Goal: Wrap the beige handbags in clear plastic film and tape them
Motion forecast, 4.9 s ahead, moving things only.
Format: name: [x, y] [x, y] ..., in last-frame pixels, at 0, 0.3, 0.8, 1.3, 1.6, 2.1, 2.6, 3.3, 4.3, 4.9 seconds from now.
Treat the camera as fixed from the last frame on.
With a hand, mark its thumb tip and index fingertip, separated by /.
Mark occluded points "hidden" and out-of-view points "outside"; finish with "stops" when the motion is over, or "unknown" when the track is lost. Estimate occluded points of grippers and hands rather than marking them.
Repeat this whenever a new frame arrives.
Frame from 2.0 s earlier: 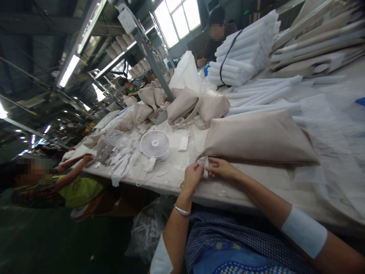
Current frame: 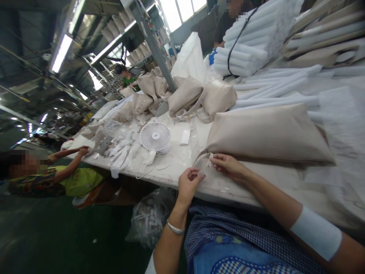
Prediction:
small clear plastic film piece: [201, 174] [201, 174] [203, 174] [204, 174] [204, 172] [208, 163] [208, 158] [203, 156] [205, 161] [203, 159]
left hand: [205, 175]/[199, 171] [205, 175]/[201, 171] [207, 177]/[202, 171] [209, 175]/[204, 169] [209, 171]/[206, 167] [209, 160]/[207, 161] [209, 152]/[208, 154] [205, 156]/[204, 158] [205, 162]/[208, 160] [203, 160]/[204, 159]
right hand: [209, 161]/[212, 161] [209, 161]/[212, 163] [208, 161]/[211, 162] [208, 162]/[210, 163] [208, 161]/[209, 161] [212, 152]/[211, 161] [208, 159]/[209, 160] [203, 154]/[207, 158] stops

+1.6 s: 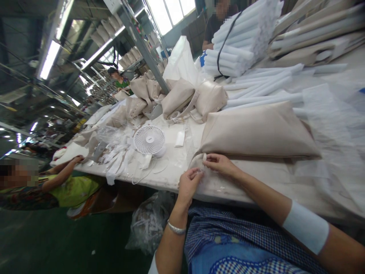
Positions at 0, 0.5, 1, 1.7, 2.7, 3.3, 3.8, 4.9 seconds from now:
beige handbag with buckle strap: [258, 132] [256, 132] [253, 133] [252, 131] [251, 131] [251, 130] [251, 132] [248, 133]
small clear plastic film piece: [199, 173] [202, 163] [202, 159] [197, 157] [200, 162] stops
left hand: [204, 172]/[201, 168] [203, 161]/[202, 162] [202, 153]/[203, 155] [199, 157]/[199, 158] [199, 163]/[202, 161] [197, 161]/[199, 160] [197, 164]/[201, 159] [199, 162]/[199, 163]
right hand: [202, 162]/[203, 162] [205, 152]/[206, 161] [203, 160]/[204, 161] [197, 155]/[201, 159] [199, 157]/[202, 161] [198, 157]/[201, 159] [200, 158]/[201, 159] [198, 160]/[200, 159]

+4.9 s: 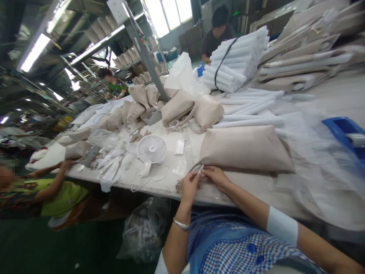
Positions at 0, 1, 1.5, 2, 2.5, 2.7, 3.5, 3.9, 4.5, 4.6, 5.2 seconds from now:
beige handbag with buckle strap: [244, 149] [237, 149] [236, 150] [236, 151] [238, 150] [239, 149] [234, 149] [238, 149] [242, 149] [242, 149] [239, 150]
strip of clear tape: hidden outside outside outside [286, 178] [220, 173] [200, 169] [201, 171] hidden hidden hidden
right hand: [200, 170]/[202, 169] outside outside outside [291, 178]/[286, 179] [220, 174]/[222, 177] [198, 169]/[205, 174] [199, 172]/[204, 176] [202, 177]/[204, 175] [202, 178]/[204, 174] [203, 177]/[201, 178]

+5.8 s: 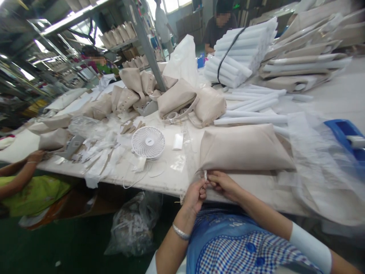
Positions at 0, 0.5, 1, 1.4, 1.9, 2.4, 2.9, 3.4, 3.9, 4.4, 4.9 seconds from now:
beige handbag with buckle strap: [245, 148] [244, 148] [244, 149] [244, 150] [240, 151] [251, 143] [241, 148] [226, 146] [214, 144] [225, 146] [236, 147]
small clear plastic film piece: [205, 176] [204, 175] [204, 176] [205, 176] [207, 164] stops
clear plastic film sheet: hidden hidden hidden hidden hidden hidden hidden hidden [141, 161] [140, 161] [127, 164]
left hand: [207, 177]/[207, 182] [205, 178]/[206, 184] [205, 176]/[206, 182] [207, 177]/[207, 183] [192, 191]/[188, 182] [208, 174]/[208, 169] [201, 181]/[193, 167] [139, 171]/[141, 167] [137, 159]/[135, 159] [138, 156]/[135, 156] [119, 158]/[117, 158]
right hand: [206, 176]/[208, 179] [208, 171]/[207, 177] [205, 175]/[207, 181] [200, 179]/[200, 181] [233, 176]/[231, 175] [230, 183]/[225, 184] [198, 186]/[199, 187] unknown

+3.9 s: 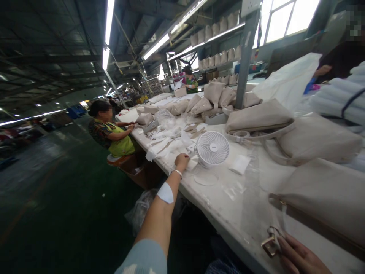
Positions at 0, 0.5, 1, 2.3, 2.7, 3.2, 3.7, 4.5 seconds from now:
beige handbag with buckle strap: [322, 195] [363, 213] outside outside outside outside outside outside
clear plastic film sheet: [192, 161] [192, 160] [183, 155] [241, 260] outside [241, 271] [239, 265] [249, 253]
left hand: [190, 157]/[188, 156] [192, 154]/[189, 153] [181, 146]/[179, 146] [247, 234]/[243, 230] [266, 246]/[264, 244] [242, 232]/[245, 235] [243, 239]/[242, 233] [260, 241]/[250, 228]
right hand: [274, 237]/[265, 227] [278, 238]/[270, 240] [283, 242]/[272, 240] [291, 252]/[272, 238] [281, 245]/[268, 235] [280, 250]/[267, 236] [272, 243]/[263, 226] [277, 244]/[264, 225]

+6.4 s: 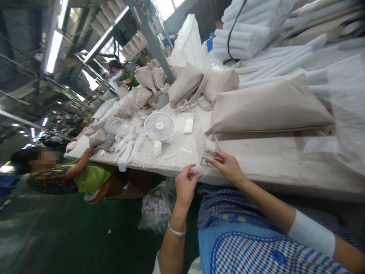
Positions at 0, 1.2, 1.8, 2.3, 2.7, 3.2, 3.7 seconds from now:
beige handbag with buckle strap: [270, 108] [270, 108] [271, 107] [271, 107] [270, 108] [267, 108] [255, 110]
clear plastic film sheet: [201, 175] [200, 175] [201, 175] [201, 175] [203, 172] [202, 167] [196, 167]
left hand: [201, 174]/[195, 165] [196, 173]/[193, 163] [198, 175]/[195, 164] [200, 174]/[197, 164] [203, 172]/[201, 164] [203, 167]/[202, 164] [193, 176]/[199, 168]
right hand: [207, 159]/[207, 153] [207, 162]/[206, 156] [207, 162]/[206, 156] [206, 163]/[206, 157] [207, 162]/[207, 156] [207, 159]/[204, 157] [194, 159]/[197, 164]

